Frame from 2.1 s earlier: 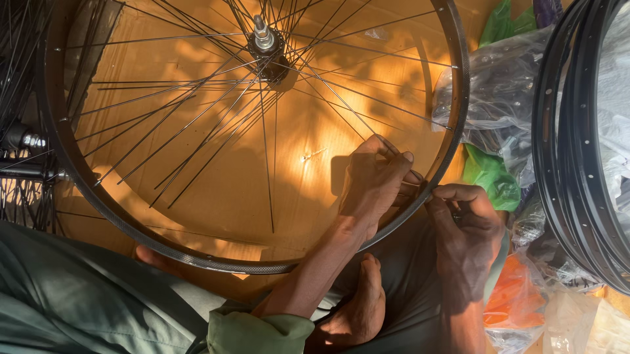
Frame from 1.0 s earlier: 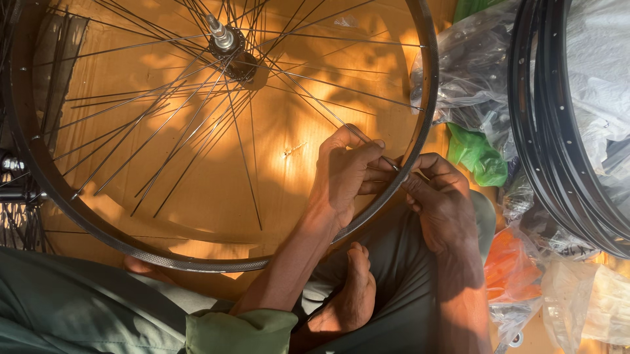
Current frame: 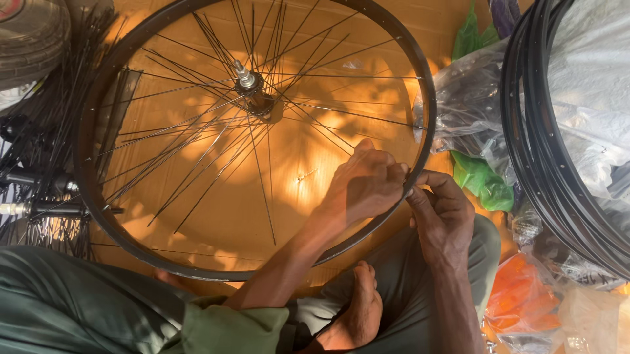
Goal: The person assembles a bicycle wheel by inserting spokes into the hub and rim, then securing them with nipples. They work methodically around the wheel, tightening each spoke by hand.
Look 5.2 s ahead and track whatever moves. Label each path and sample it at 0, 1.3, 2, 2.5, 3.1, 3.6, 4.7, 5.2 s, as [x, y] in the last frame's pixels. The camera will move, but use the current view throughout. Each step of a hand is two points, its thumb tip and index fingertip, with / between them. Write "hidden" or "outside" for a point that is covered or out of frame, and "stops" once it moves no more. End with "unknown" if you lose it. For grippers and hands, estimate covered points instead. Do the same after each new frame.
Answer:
black spoked bicycle wheel: [256, 102] [259, 99] [261, 99] [260, 101] [262, 99] [261, 101] [265, 96] [275, 96]
left hand: [396, 168]/[390, 182] [369, 144]/[377, 145] [86, 53]/[103, 46] [93, 45]/[87, 40] [87, 23]/[91, 42] [104, 46]/[93, 49] [136, 10]/[142, 0] [143, 15]/[144, 3]
right hand: [407, 189]/[412, 180] [407, 193]/[422, 172] [417, 195]/[426, 179] [416, 198]/[423, 181] [418, 201]/[423, 185] [414, 198]/[420, 183] [413, 211]/[417, 201] [417, 209]/[421, 198]

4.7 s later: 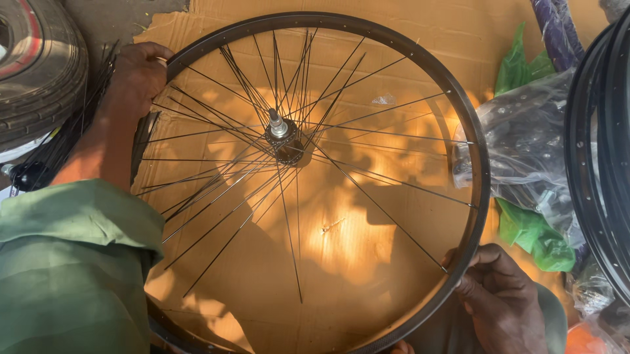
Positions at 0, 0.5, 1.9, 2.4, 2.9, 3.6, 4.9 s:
black spoked bicycle wheel: [286, 148] [297, 147] [293, 174] [299, 179] [298, 183] [296, 177] [292, 173]
left hand: [161, 66]/[167, 56] [168, 69]/[169, 58] [432, 268]/[409, 267] [454, 274]/[445, 272] [453, 270]/[438, 271] [458, 264]/[443, 268] [350, 226]/[328, 197]

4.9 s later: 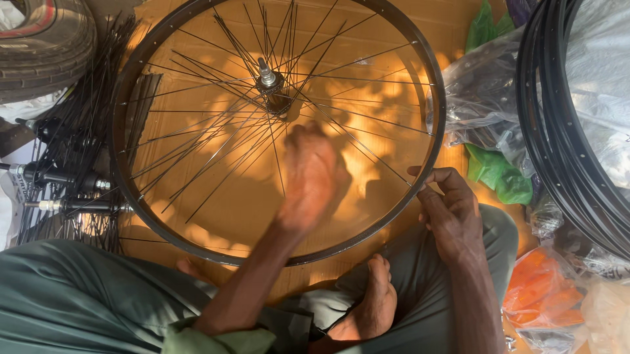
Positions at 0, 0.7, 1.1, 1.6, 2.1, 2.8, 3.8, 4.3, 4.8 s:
left hand: [328, 152]/[308, 121] [290, 151]/[271, 133] [355, 128]/[347, 135] [322, 136]/[323, 124] [250, 84]/[239, 66] [273, 119]/[262, 107] [245, 143]/[248, 136] [320, 148]/[316, 136] [365, 165]/[339, 148]
right hand: [419, 185]/[417, 184] [415, 193]/[430, 176] [422, 199]/[437, 174] [439, 176]/[440, 169] [445, 183]/[443, 181] [432, 177]/[428, 190] [434, 180]/[428, 182] [434, 178]/[433, 174] [456, 152]/[447, 144]

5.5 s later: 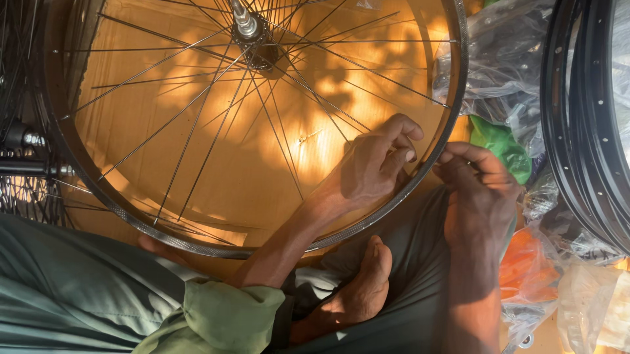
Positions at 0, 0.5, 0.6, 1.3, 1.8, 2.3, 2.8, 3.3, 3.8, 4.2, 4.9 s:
left hand: [406, 150]/[411, 137] [411, 155]/[405, 146] [410, 155]/[402, 148] [414, 159]/[413, 136] [410, 151]/[423, 119] [413, 151]/[426, 113] [431, 104]/[436, 71] [410, 131]/[385, 117] [410, 132]/[405, 137] [410, 131]/[402, 134] [404, 138]/[395, 138]
right hand: [450, 156]/[449, 145] [423, 175]/[439, 166] [422, 173]/[439, 164] [426, 172]/[433, 160] [424, 170]/[430, 161] [425, 170]/[432, 163] [463, 157]/[460, 143] [459, 151]/[450, 156] [448, 156]/[441, 152] [433, 169]/[439, 157] [427, 174]/[438, 169]

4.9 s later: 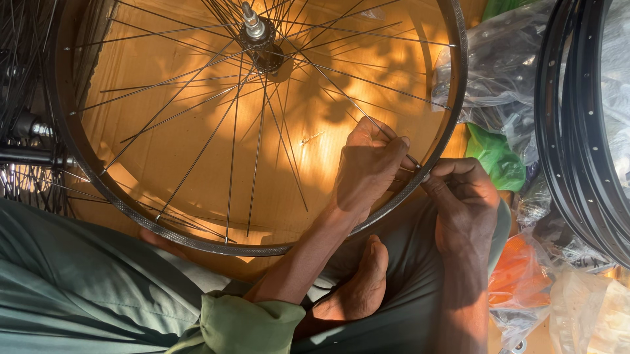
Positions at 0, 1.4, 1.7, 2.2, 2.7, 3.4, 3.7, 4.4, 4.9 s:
black spoked bicycle wheel: [265, 55] [264, 54] [265, 54] [265, 53] [266, 57] [276, 78] [269, 84] [271, 99] [268, 85]
left hand: [405, 141]/[396, 141] [423, 152]/[411, 153] [419, 154]/[407, 156] [411, 156]/[405, 156] [414, 159]/[409, 158] [404, 153]/[394, 153] [372, 117]/[371, 127] [423, 190]/[413, 192] [424, 176]/[410, 180]
right hand: [426, 177]/[437, 172] [424, 169]/[431, 158] [422, 169]/[430, 159] [425, 171]/[431, 163] [422, 173]/[429, 163] [412, 167]/[418, 162] [392, 132]/[395, 130] [433, 204]/[446, 191] [428, 195]/[439, 185]

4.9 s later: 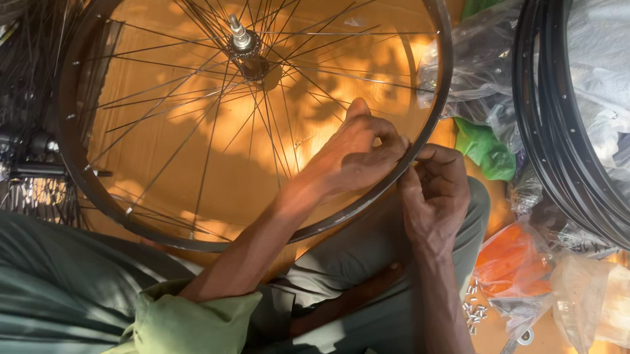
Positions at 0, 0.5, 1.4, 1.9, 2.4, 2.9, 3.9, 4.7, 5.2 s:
black spoked bicycle wheel: [251, 65] [255, 45] stops
left hand: [402, 147]/[390, 154] [398, 144]/[385, 147] [292, 97]/[290, 97] [337, 102]/[319, 90] [368, 130]/[367, 117] [386, 140]/[393, 130] [394, 145]/[403, 126] [405, 145]/[415, 104] [396, 146]/[410, 108]
right hand: [407, 167]/[417, 156] [407, 160]/[410, 157] [426, 182]/[416, 179] [429, 154]/[430, 130] [445, 140]/[446, 136] [426, 160]/[425, 150] [409, 159]/[415, 151] [415, 162]/[421, 151] [410, 162]/[416, 154]

